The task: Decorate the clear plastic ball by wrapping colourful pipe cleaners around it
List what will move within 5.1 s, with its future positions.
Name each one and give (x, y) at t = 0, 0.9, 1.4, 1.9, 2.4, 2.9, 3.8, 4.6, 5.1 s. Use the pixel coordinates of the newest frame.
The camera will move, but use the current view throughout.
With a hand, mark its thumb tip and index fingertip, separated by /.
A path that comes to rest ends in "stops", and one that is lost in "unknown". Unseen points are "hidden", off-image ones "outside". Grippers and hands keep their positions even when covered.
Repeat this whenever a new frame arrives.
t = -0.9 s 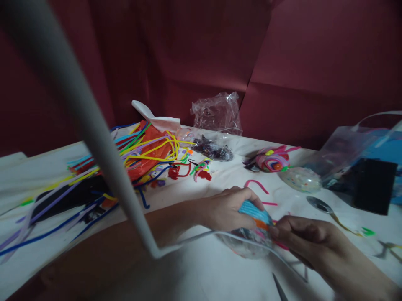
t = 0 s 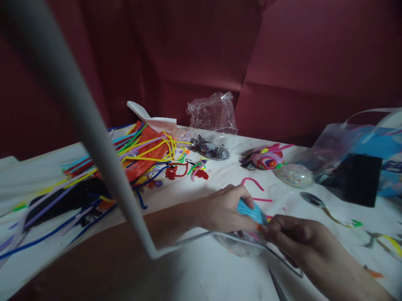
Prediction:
clear plastic ball wrapped in light blue pipe cleaners: (245, 219) (240, 222) (238, 223) (238, 225) (240, 226) (240, 226) (241, 227) stops
orange pipe cleaner: (261, 227) (246, 232) (241, 234) (243, 236) (243, 238) (245, 238) (248, 240) stops
left hand: (260, 234)/(253, 211) (250, 231)/(245, 202) (253, 236)/(246, 204) (252, 237)/(247, 208) (253, 244)/(245, 206) (253, 243)/(243, 207) (260, 243)/(244, 206) (261, 240)/(244, 207) (264, 244)/(244, 206)
right hand: (263, 229)/(274, 248) (253, 233)/(270, 250) (254, 231)/(272, 247) (259, 233)/(271, 252) (264, 236)/(267, 256) (263, 234)/(273, 258) (259, 248)/(277, 272) (262, 239)/(269, 260) (261, 240)/(276, 266)

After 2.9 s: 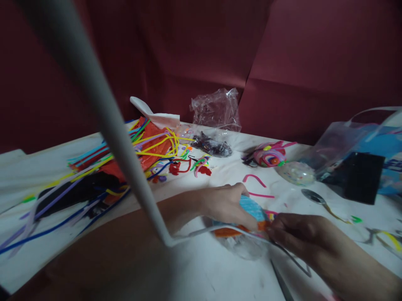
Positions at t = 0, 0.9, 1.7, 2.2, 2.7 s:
orange pipe cleaner: (249, 230) (251, 232) (252, 231) (253, 233) (242, 235)
left hand: (258, 234)/(247, 202) (264, 234)/(248, 200) (265, 232)/(248, 201) (268, 235)/(248, 201) (261, 242)/(250, 202)
right hand: (267, 226)/(276, 249) (263, 239)/(279, 261) (266, 231)/(272, 251) (265, 231)/(279, 256) (264, 235)/(282, 256)

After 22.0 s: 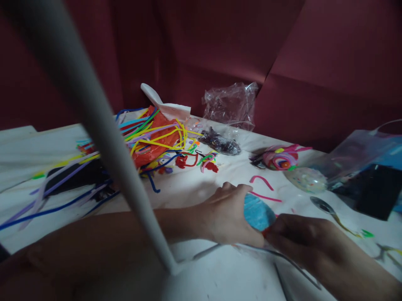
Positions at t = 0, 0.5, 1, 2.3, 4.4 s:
clear plastic ball wrapped in light blue pipe cleaners: (257, 216) (251, 210) (252, 210) (251, 211) (249, 209)
orange pipe cleaner: (266, 232) (265, 220) (264, 223) (263, 219) (263, 212)
left hand: (271, 251)/(254, 195) (261, 234)/(251, 198) (266, 239)/(249, 201) (264, 237)/(246, 199) (267, 230)/(244, 195)
right hand: (270, 232)/(277, 256) (275, 233)/(280, 247) (269, 240)/(274, 262) (267, 220)/(273, 237) (264, 208)/(277, 227)

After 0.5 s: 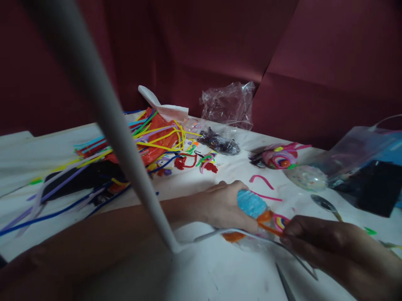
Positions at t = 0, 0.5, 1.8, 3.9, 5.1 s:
orange pipe cleaner: (264, 221) (264, 223) (263, 219) (263, 212) (264, 215)
right hand: (275, 234)/(280, 248) (270, 241)/(275, 263) (266, 220)/(273, 238) (263, 208)/(277, 228) unknown

